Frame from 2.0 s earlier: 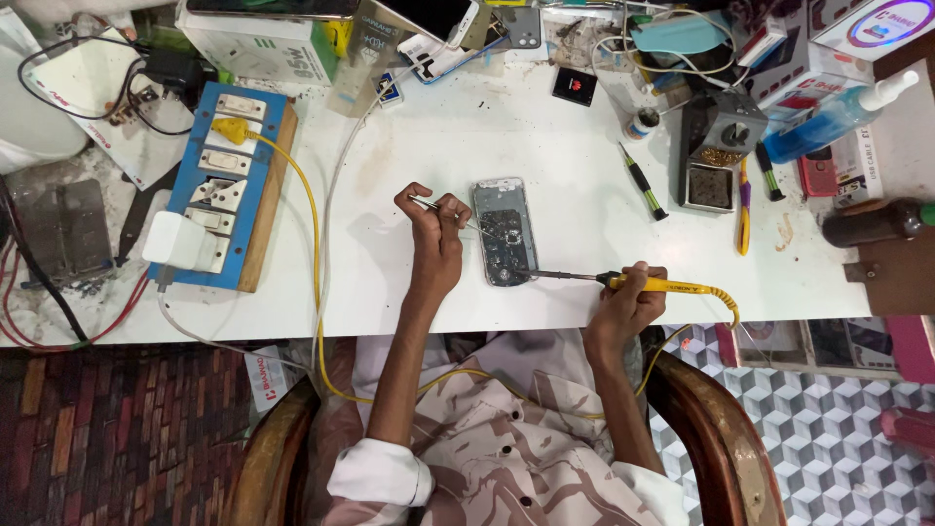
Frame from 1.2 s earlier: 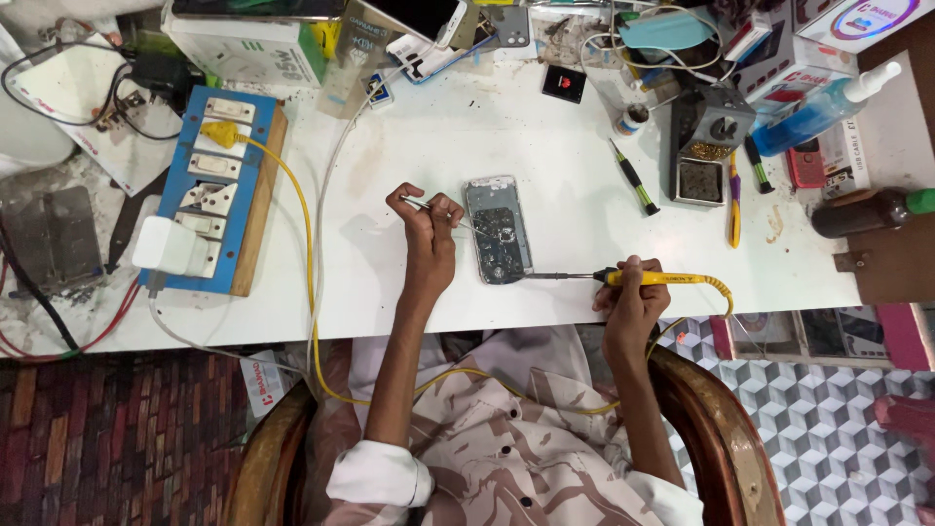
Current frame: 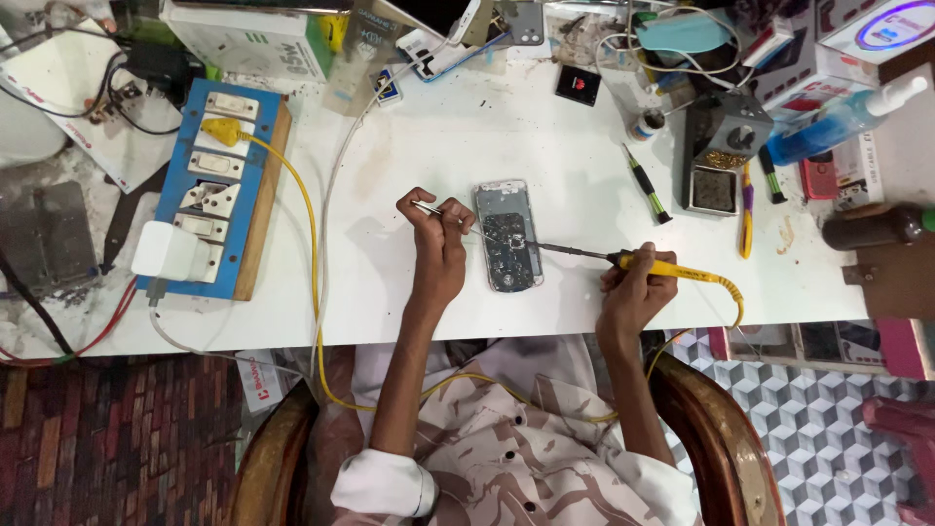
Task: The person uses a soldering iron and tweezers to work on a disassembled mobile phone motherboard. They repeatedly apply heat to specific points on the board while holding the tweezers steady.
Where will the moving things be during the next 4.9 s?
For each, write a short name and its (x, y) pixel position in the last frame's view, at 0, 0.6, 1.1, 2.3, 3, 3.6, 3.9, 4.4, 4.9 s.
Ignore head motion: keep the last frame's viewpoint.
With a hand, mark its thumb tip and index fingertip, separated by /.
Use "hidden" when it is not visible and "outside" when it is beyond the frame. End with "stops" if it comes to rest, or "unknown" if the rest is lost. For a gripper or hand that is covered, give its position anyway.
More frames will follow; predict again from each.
yellow soldering iron: (634, 263) (631, 263) (630, 232) (629, 215) stops
right hand: (650, 244)/(635, 264) (642, 246)/(628, 261) (636, 215)/(627, 236) (633, 196)/(622, 219) (641, 199)/(631, 220) (646, 200)/(633, 219) (643, 196)/(630, 219) (642, 187)/(626, 210) (651, 184)/(628, 208)

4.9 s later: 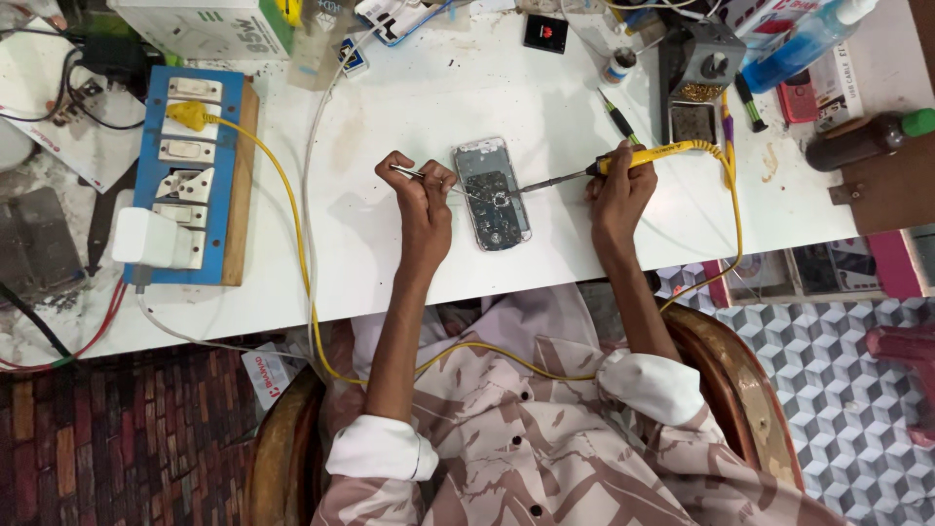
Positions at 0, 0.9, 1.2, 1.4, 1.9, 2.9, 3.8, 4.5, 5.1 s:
yellow soldering iron: (615, 165) (609, 166) (609, 167) (608, 168) (608, 170) (614, 218) (607, 217) (592, 206) (586, 208)
metal tweezers: (435, 181) (440, 185) (439, 186) (438, 188) (435, 192) (436, 200) (432, 207) (431, 201) (419, 196)
left hand: (431, 166)/(417, 167) (438, 176)/(424, 174) (434, 183)/(424, 175) (436, 179)/(423, 177) (433, 182)/(420, 181) (435, 189)/(422, 188) (432, 191)/(415, 199) (429, 190)/(416, 195) (416, 183)/(404, 189)
right hand: (631, 130)/(611, 158) (612, 142)/(603, 168) (610, 143)/(601, 169) (610, 145)/(601, 169) (611, 147)/(602, 171) (624, 197)/(608, 217) (615, 195)/(597, 218) (595, 187)/(583, 208) (589, 189)/(578, 208)

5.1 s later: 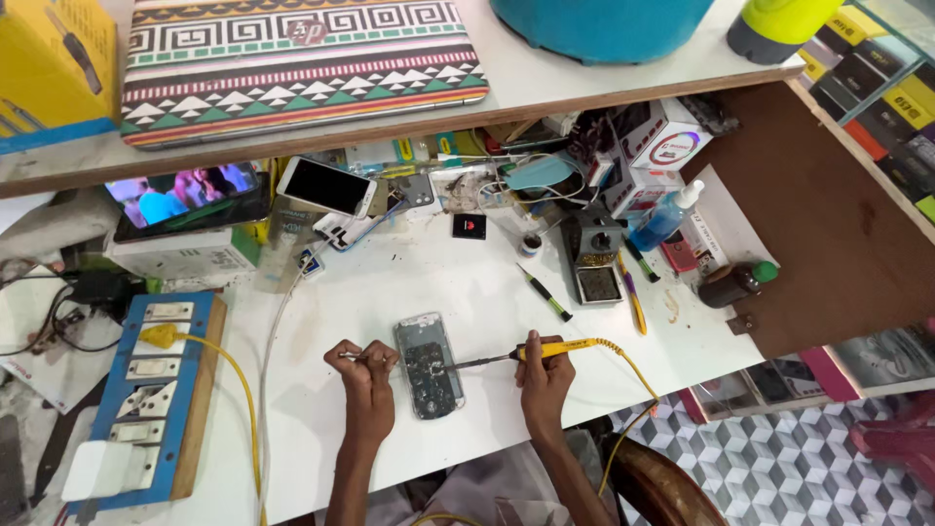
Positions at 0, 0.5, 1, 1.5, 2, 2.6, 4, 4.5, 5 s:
metal tweezers: (378, 361) (381, 358) (386, 362) (387, 360) (394, 358) (394, 355) (380, 357) (383, 358) (402, 352)
left hand: (375, 349)/(364, 356) (373, 347)/(363, 349) (380, 349)/(371, 354) (382, 349)/(373, 354) (388, 343)/(379, 352) (389, 341)/(378, 350) (372, 341)/(362, 351) (361, 343)/(355, 349) (381, 334)/(380, 335)

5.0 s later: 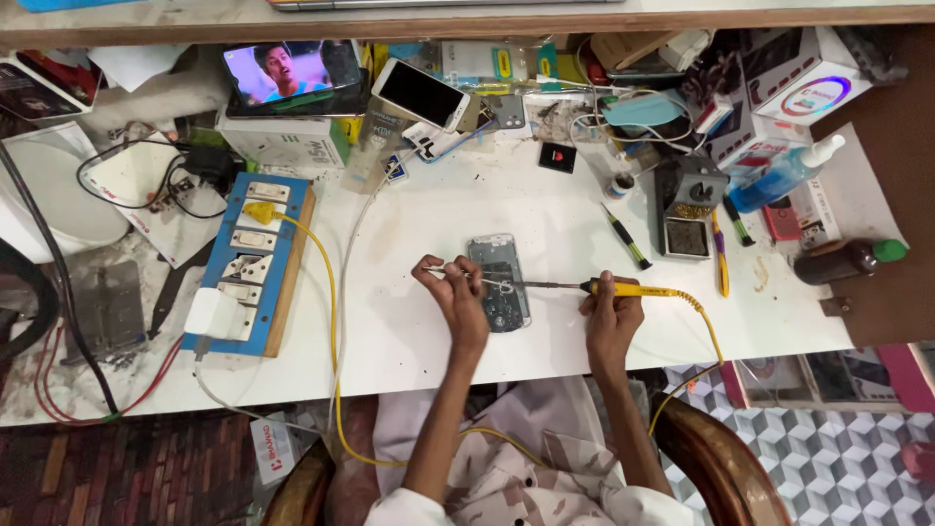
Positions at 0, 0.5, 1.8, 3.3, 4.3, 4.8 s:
left hand: (449, 255)/(446, 257) (444, 252)/(443, 251) (454, 264)/(447, 272) stops

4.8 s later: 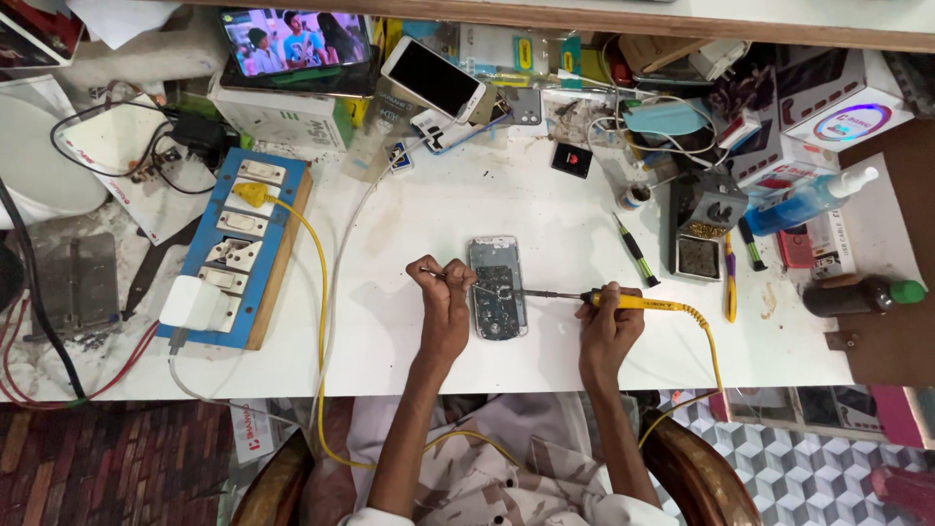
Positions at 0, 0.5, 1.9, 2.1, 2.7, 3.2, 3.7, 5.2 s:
yellow soldering iron: (609, 300) (613, 302) (606, 298) (616, 303) (624, 319) (619, 311) (612, 308) (620, 310)
right hand: (613, 286)/(603, 296) (618, 287)/(606, 300) (611, 283)/(599, 296) (625, 286)/(611, 300) (629, 301)/(621, 312) (624, 293)/(615, 306) (615, 291)/(606, 303) (628, 292)/(616, 303)

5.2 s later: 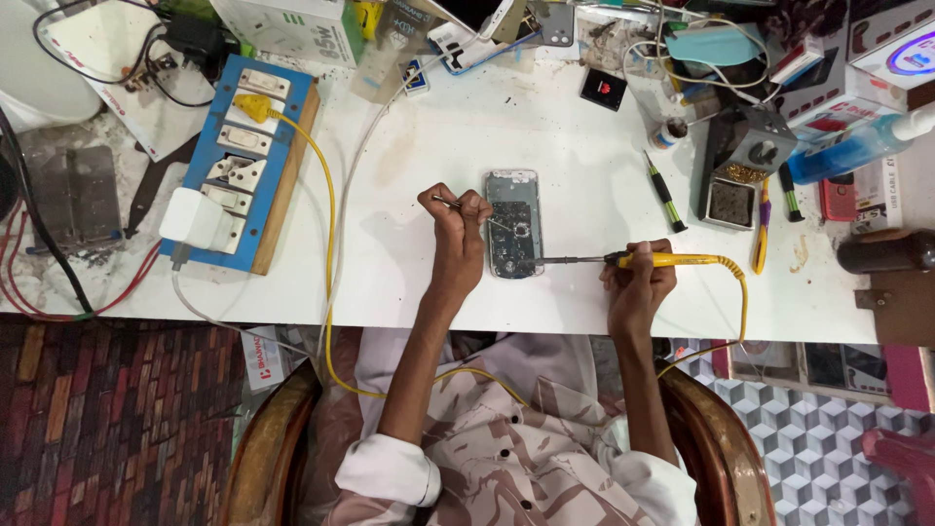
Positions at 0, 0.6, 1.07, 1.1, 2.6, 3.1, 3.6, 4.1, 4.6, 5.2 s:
yellow soldering iron: (637, 260) (624, 261) (627, 263) (628, 264) (654, 255) (646, 251) (621, 253) (619, 254) (622, 254) (620, 267)
right hand: (647, 242)/(633, 252) (629, 244)/(616, 257) (634, 247)/(621, 261) (636, 246)/(622, 261) (664, 241)/(646, 245) (656, 228)/(640, 253) (631, 233)/(617, 254) (626, 234)/(613, 258) (626, 236)/(613, 256) (626, 247)/(621, 262)

